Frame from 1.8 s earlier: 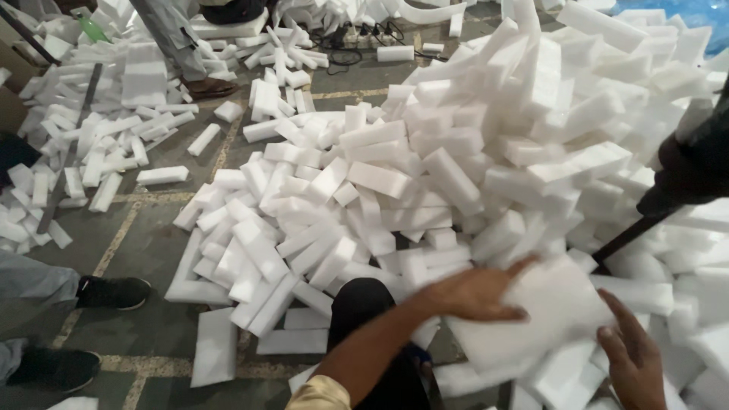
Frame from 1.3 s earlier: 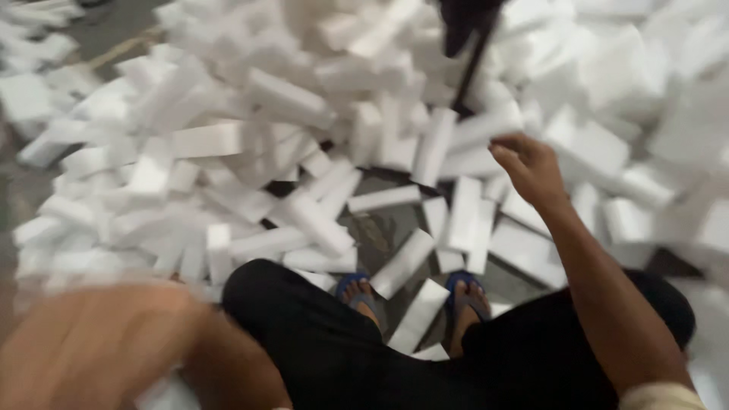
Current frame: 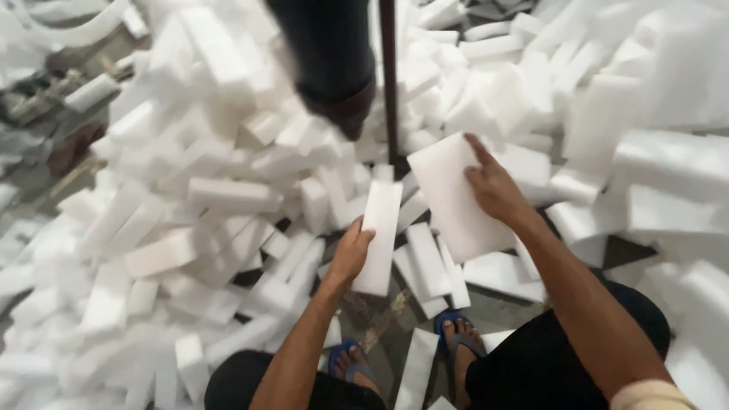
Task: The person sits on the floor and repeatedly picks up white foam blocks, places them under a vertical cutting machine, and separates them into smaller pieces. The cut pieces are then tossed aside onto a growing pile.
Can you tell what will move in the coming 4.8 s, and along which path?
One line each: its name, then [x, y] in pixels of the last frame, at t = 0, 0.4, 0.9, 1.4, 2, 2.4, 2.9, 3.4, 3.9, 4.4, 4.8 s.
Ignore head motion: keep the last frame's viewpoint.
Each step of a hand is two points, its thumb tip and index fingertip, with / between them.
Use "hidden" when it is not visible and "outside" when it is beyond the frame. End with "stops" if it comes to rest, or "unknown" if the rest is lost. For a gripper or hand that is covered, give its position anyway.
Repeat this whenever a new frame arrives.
narrow white foam block: [378, 237] [392, 244] [390, 243] [392, 246] [390, 243] [381, 229] [351, 142] [338, 117] [367, 183] [388, 257] [392, 253]
thick white foam block: [459, 196] [431, 242] [424, 243] [425, 238] [423, 234] [419, 217] [399, 144] [394, 142] [394, 173] [416, 250] [423, 241]
left hand: [372, 230]/[373, 217] [377, 242]/[374, 226] [381, 239]/[372, 214] [381, 242]/[368, 217] [381, 240]/[357, 211] [366, 221]/[349, 200] [337, 129]/[321, 111] [323, 101]/[312, 80] [357, 175]/[332, 153] [383, 257]/[355, 225] [390, 262]/[361, 226]
right hand: [466, 169]/[468, 133] [441, 210]/[440, 188] [422, 251]/[427, 198] [426, 241]/[427, 196] [425, 232]/[427, 192] [424, 210]/[418, 192] [403, 116]/[389, 118] [382, 91]/[372, 93] [400, 158]/[392, 131] [413, 263]/[423, 206] [414, 269]/[435, 215]

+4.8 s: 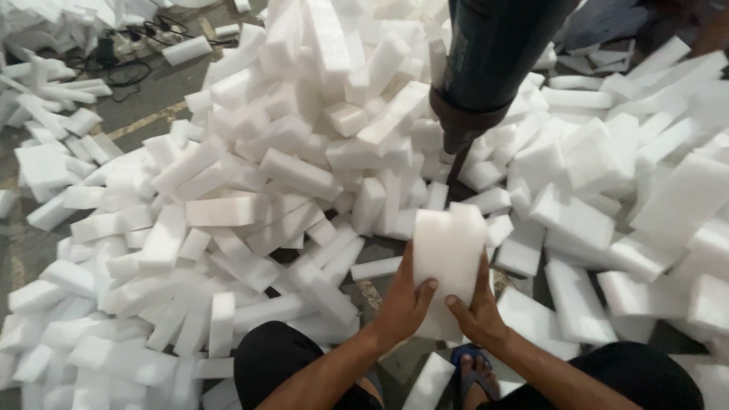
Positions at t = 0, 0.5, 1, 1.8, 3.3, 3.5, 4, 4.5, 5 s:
narrow white foam block: [432, 273] [403, 239] hidden hidden hidden hidden hidden hidden hidden
thick white foam block: [465, 271] [430, 243] hidden hidden hidden hidden hidden hidden hidden
narrow white foam block: [321, 290] [321, 290] [321, 290] [332, 305] [430, 263] [435, 264] [432, 269] [424, 245] [423, 164]
thick white foam block: [529, 319] [529, 319] [529, 319] [535, 315] [464, 264] [467, 264] [470, 266] [467, 239] [473, 172]
left hand: [433, 282]/[413, 239] [415, 231]/[390, 200] [209, 409]/outside [358, 315]/[363, 290] [431, 255]/[408, 217] [434, 257]/[412, 217] [431, 260]/[411, 219] [418, 229]/[403, 199] [418, 149]/[400, 122]
right hand: [451, 296]/[484, 249] [423, 282]/[439, 225] [465, 272]/[469, 240] [518, 327]/[515, 279] [477, 258]/[472, 236] [481, 263]/[478, 236] [477, 269]/[483, 233] [477, 248]/[473, 222] [487, 164]/[463, 160]

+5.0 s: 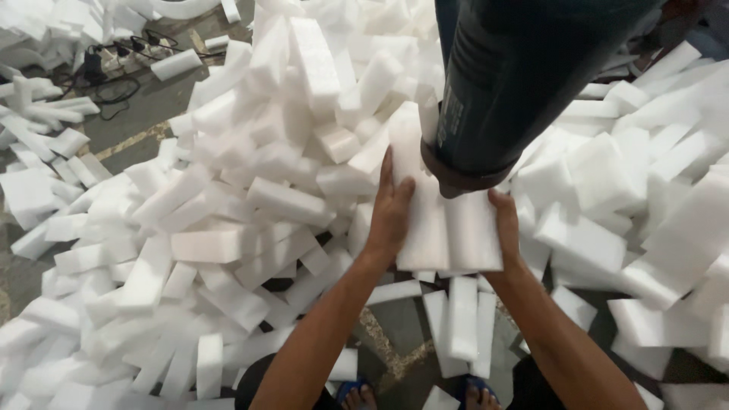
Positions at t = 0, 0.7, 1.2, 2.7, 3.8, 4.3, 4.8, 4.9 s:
narrow white foam block: [419, 191] [411, 165] [418, 239] [424, 335] [429, 353] [394, 356] hidden hidden
thick white foam block: [474, 216] [465, 205] [459, 254] [461, 350] [457, 360] [412, 354] hidden hidden
left hand: [411, 180]/[391, 148] [407, 144]/[388, 116] [414, 225]/[392, 190] [438, 276]/[427, 252] [434, 329]/[432, 296] [393, 340]/[380, 268] unknown
right hand: [489, 194]/[463, 186] [474, 151]/[448, 147] [467, 233]/[459, 205] [461, 285]/[457, 253] [448, 307]/[450, 255] [427, 279]/[415, 247] [479, 266]/[467, 236] [483, 274]/[472, 241]

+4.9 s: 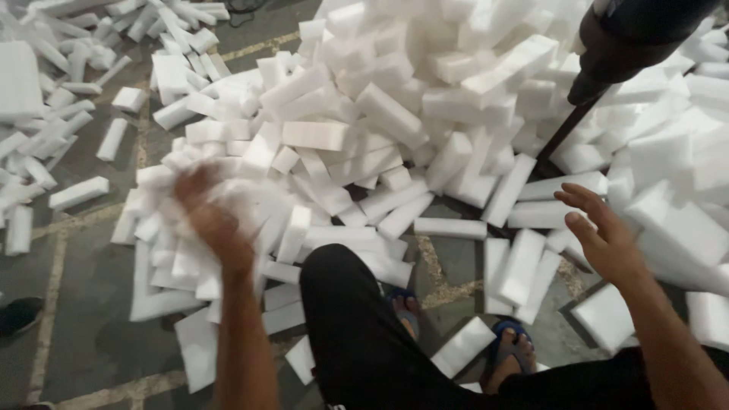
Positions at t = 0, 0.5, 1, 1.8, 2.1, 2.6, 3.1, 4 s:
narrow white foam block: hidden hidden [437, 222] [497, 261] [502, 240] [490, 234] [506, 230] [497, 232]
thick white foam block: hidden outside outside outside [603, 260] [529, 250] [552, 238] [539, 244]
left hand: [265, 219]/[163, 171] [411, 195]/[405, 157] [449, 220]/[449, 187] [498, 227]/[497, 194] [498, 206]/[497, 174] [492, 208]/[478, 179] [509, 209]/[485, 178] [482, 228]/[478, 184]
right hand: [570, 216]/[567, 186] outside outside outside [652, 240]/[673, 201] [538, 244]/[533, 226] [559, 233]/[544, 221] [558, 228]/[557, 206]

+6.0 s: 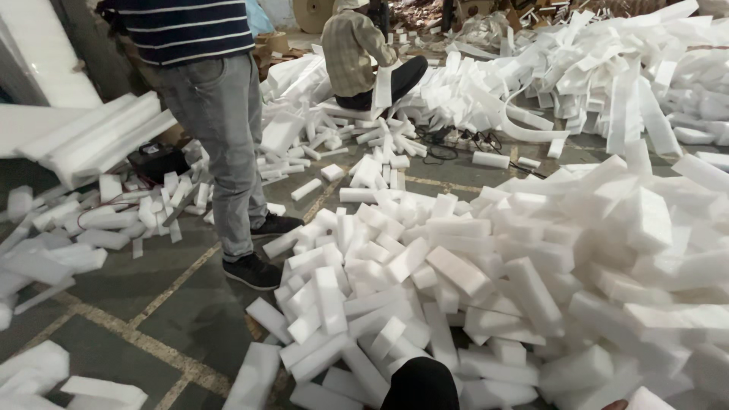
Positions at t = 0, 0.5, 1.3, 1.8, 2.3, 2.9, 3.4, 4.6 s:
narrow white foam block: hidden outside outside outside [714, 385] [721, 375] outside hidden

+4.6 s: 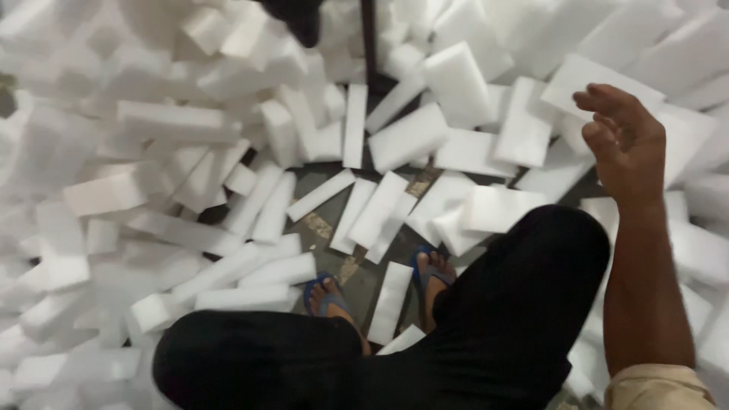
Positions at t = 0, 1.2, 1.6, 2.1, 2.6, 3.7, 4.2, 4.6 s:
narrow white foam block: [378, 210] [355, 168] [333, 193] [343, 195] [342, 192] [338, 188] [345, 191] [347, 184]
thick white foam block: hidden [433, 121] [379, 175] [385, 181] [384, 178] [383, 178] [388, 178] [388, 171]
left hand: [108, 350]/outside [351, 177]/[321, 147] [332, 202]/[284, 152] [335, 192]/[300, 152] [332, 186]/[299, 152] [321, 182]/[288, 150] [334, 186]/[299, 148] [337, 180]/[303, 143]
right hand: [586, 123]/[595, 91] [464, 111]/[455, 122] [385, 182]/[382, 137] [387, 186]/[383, 129] [385, 180]/[383, 128] [379, 164]/[380, 126] [385, 183]/[390, 124] [389, 175]/[389, 119]

